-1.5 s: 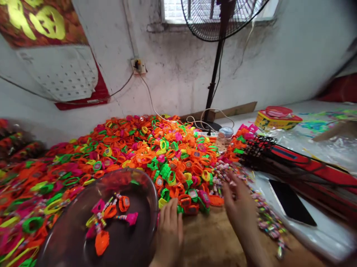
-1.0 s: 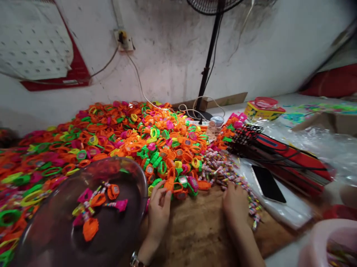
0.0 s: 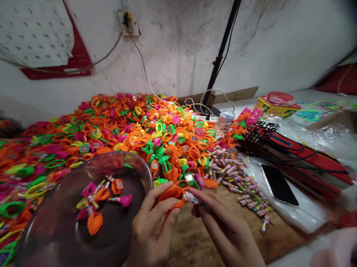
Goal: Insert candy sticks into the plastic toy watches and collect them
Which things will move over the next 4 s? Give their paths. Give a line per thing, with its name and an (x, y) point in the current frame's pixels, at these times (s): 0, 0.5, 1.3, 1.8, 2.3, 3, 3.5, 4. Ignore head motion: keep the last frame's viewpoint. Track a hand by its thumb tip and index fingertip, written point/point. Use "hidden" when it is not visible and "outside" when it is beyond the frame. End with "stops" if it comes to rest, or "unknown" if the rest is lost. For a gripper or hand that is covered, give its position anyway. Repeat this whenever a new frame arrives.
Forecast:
orange toy watch: (172, 196) (171, 198) (111, 201) (124, 174) stops
orange toy watch: hidden hidden hidden hidden (178, 187) (159, 200) (159, 215) (127, 201)
wrapped candy stick: (192, 198) (188, 200) (132, 194) (112, 176) stops
wrapped candy stick: hidden hidden hidden hidden (224, 178) (179, 201) (172, 221) (146, 201)
left hand: (172, 209)/(180, 205) (170, 211)/(179, 206) (123, 209)/(123, 194) (175, 178)/(175, 170) (179, 190)/(174, 185) (165, 210)/(168, 203) (161, 217)/(169, 220) (135, 205)/(127, 188)
right hand: (201, 210)/(187, 193) (202, 219)/(184, 193) (172, 200)/(176, 182) (227, 188)/(220, 179) (223, 183)/(222, 178) (184, 208)/(174, 199) (174, 214)/(176, 223) (175, 204)/(180, 189)

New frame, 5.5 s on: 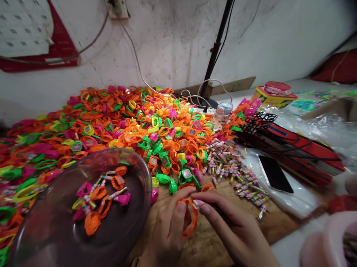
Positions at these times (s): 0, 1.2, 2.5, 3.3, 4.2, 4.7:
orange toy watch: (189, 217) hidden (126, 189) stops
green toy watch: hidden (174, 186) (180, 194) (116, 208) (108, 190) (108, 190)
green toy watch: (163, 179) (163, 179) (163, 179) (163, 179) (177, 194) (178, 196)
wrapped candy stick: hidden hidden (197, 196) (132, 198) hidden hidden
right hand: (201, 206)/(192, 201) (200, 202)/(191, 196) (198, 206)/(193, 191) (195, 203)/(195, 184) (219, 169)/(216, 167) (192, 201)/(184, 188)

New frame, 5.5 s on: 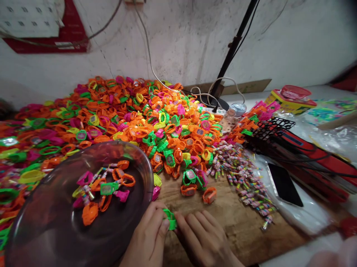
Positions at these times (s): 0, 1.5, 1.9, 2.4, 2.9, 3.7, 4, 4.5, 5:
green toy watch: (169, 220) (133, 176) stops
green toy watch: hidden hidden (102, 224) (191, 200) (185, 197) (180, 203) (176, 206) (170, 218) (121, 185)
wrapped candy stick: hidden hidden hidden hidden (219, 173) (195, 208) (192, 208) (184, 220) (137, 172)
left hand: (167, 220)/(172, 230) (163, 209)/(171, 194) unknown
right hand: (179, 226)/(174, 213) outside/(57, 265) (116, 233)/(100, 223) (212, 175)/(206, 173) (218, 180)/(215, 175) (200, 214)/(190, 207) (195, 212)/(186, 210) (181, 221)/(189, 229) (215, 178)/(215, 171)

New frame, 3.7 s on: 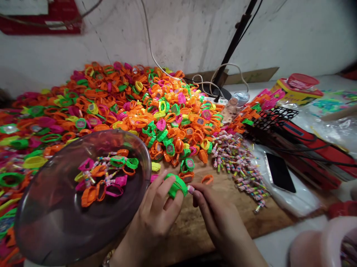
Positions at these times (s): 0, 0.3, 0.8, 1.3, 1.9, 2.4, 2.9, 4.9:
green toy watch: (177, 185) (174, 188) (167, 199) (120, 169) (116, 169) stops
orange toy watch: (187, 177) (187, 177) (187, 177) (187, 177) (183, 175) (188, 182) (183, 178) (168, 190)
wrapped candy stick: (191, 190) (188, 190) (181, 201) (135, 157) hidden hidden hidden hidden
wrapped candy stick: hidden hidden hidden hidden (220, 162) (202, 183) (199, 189) hidden
left hand: (171, 199)/(182, 192) (168, 202)/(178, 194) (163, 220)/(173, 207) (141, 189)/(142, 170) (185, 177)/(184, 167) (185, 176)/(186, 171) (179, 176)/(181, 169) (164, 196)/(160, 178)
right hand: (195, 195)/(187, 189) (191, 193)/(183, 192) (177, 202)/(184, 209) (212, 166)/(212, 159) (220, 165)/(217, 158) (209, 180)/(202, 185) (208, 192)/(202, 187) (140, 230)/(136, 224)

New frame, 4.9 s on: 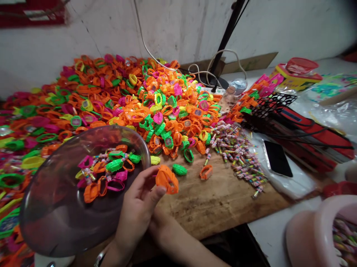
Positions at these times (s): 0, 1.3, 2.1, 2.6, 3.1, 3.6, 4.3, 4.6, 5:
orange toy watch: (167, 180) (179, 181) (181, 181) (182, 181) (181, 182) (182, 183) (183, 183) (179, 182) (121, 144)
left hand: (162, 187)/(158, 169) (178, 188)/(174, 172) (175, 187)/(170, 173) (175, 186)/(170, 172) (174, 188)/(169, 173) (176, 190)/(170, 174) (177, 187)/(174, 173) (173, 185)/(170, 172) (197, 182)/(200, 167)
right hand: (143, 220)/(138, 215) (181, 195)/(181, 196) (182, 190)/(189, 195) (184, 189)/(190, 193) (184, 191)/(190, 200) (188, 191)/(195, 206) (183, 193)/(191, 209) (178, 194)/(182, 202) (213, 158)/(204, 156)

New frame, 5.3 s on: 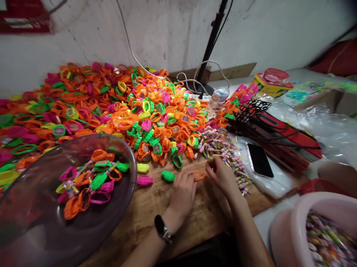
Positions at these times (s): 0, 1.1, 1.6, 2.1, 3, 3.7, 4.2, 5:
orange toy watch: (197, 176) (178, 206) (170, 211) (164, 212) (168, 214) (159, 201) (56, 201) (56, 201)
pink toy watch: (144, 181) (144, 181) (144, 181) (144, 181) (144, 181) (144, 181) (144, 181) (169, 191)
wrapped candy stick: (210, 159) (190, 200) (183, 205) (174, 214) (175, 215) hidden hidden hidden
left hand: (196, 180)/(199, 178) (170, 218)/(183, 210) (165, 227)/(176, 213) (157, 239)/(169, 221) (168, 238)/(175, 223) (150, 214)/(158, 199) (140, 205)/(144, 185) (173, 196)/(171, 180)
right hand: (206, 163)/(205, 163) (188, 204)/(187, 201) (178, 210)/(171, 211) (168, 219)/(159, 211) (174, 216)/(168, 220) (162, 204)/(154, 207) (200, 160)/(192, 155) (180, 189)/(175, 183)

